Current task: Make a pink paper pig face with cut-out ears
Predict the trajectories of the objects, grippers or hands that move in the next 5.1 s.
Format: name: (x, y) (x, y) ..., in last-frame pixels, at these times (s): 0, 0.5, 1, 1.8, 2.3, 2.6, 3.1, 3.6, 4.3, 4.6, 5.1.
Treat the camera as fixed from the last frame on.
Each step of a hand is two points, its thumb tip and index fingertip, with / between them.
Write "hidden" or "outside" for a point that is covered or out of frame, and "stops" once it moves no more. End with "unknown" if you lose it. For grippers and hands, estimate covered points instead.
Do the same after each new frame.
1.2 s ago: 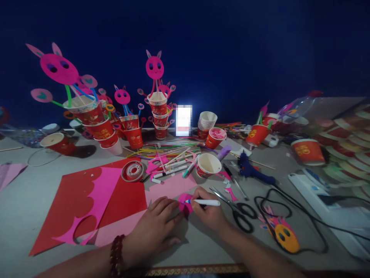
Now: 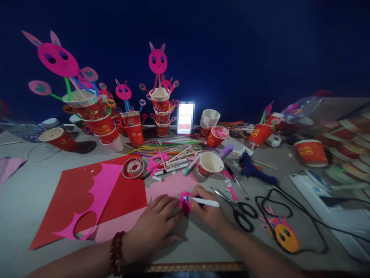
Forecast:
white marker with blue tip: (202, 201) (213, 198) (211, 200) stops
right hand: (190, 197)/(193, 204) (200, 195)/(203, 202) (198, 197)/(202, 202) stops

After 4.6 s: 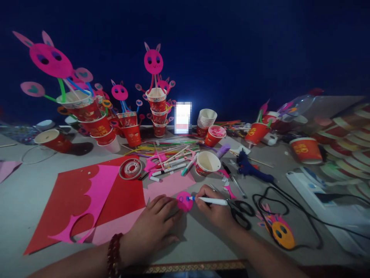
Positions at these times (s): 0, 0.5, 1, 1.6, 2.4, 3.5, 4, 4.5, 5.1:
white marker with blue tip: (209, 200) (208, 200) (209, 200) (210, 201) (202, 202) stops
right hand: (197, 198)/(200, 203) (197, 198)/(200, 203) (196, 197)/(200, 201) (198, 198)/(200, 203) (191, 198)/(193, 204) stops

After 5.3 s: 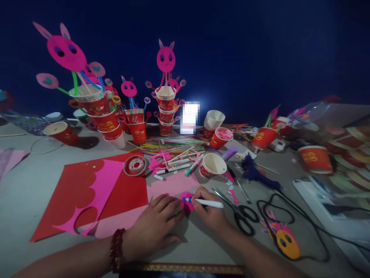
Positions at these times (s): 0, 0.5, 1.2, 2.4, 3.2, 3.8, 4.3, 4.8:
white marker with blue tip: (205, 202) (205, 202) (218, 198) (215, 198) (217, 206) (220, 213) (224, 229) (176, 173)
small white marker cap: (158, 177) (158, 177) (158, 177) (159, 172) (186, 197) (192, 213) (194, 227) hidden
left hand: (180, 244)/(187, 213) (181, 244)/(187, 212) (178, 241)/(187, 214) (159, 181)/(165, 178) (187, 198)/(191, 198) (195, 214)/(197, 216) (189, 228)/(193, 232) (163, 178)/(162, 179)
right hand: (194, 198)/(197, 205) (194, 199)/(197, 205) (206, 192)/(207, 197) (205, 194)/(203, 199) (210, 201)/(204, 203) (213, 207)/(201, 201) (214, 221)/(193, 218) (242, 184)/(238, 178)

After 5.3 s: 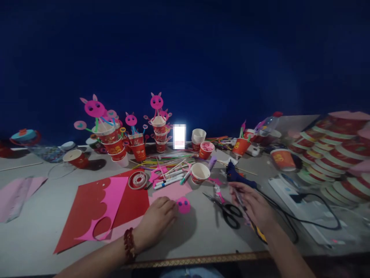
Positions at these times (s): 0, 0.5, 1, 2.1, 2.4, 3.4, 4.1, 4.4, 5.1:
black gel pen: (241, 203) (202, 202) (201, 200) (194, 196) stops
left hand: (174, 214)/(179, 208) (181, 232)/(185, 218) stops
right hand: (237, 191)/(229, 187) (189, 202)/(187, 202) (188, 198)/(188, 203) (185, 197)/(183, 201) stops

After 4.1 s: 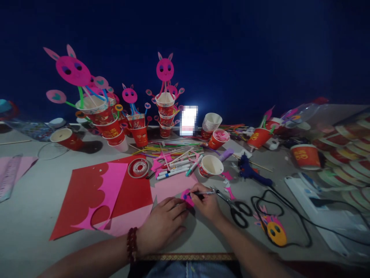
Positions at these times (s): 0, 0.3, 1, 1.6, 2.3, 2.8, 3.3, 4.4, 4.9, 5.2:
black gel pen: (203, 193) (204, 193) (204, 193) (207, 193) (204, 192) (205, 192) (206, 192) (213, 190) stops

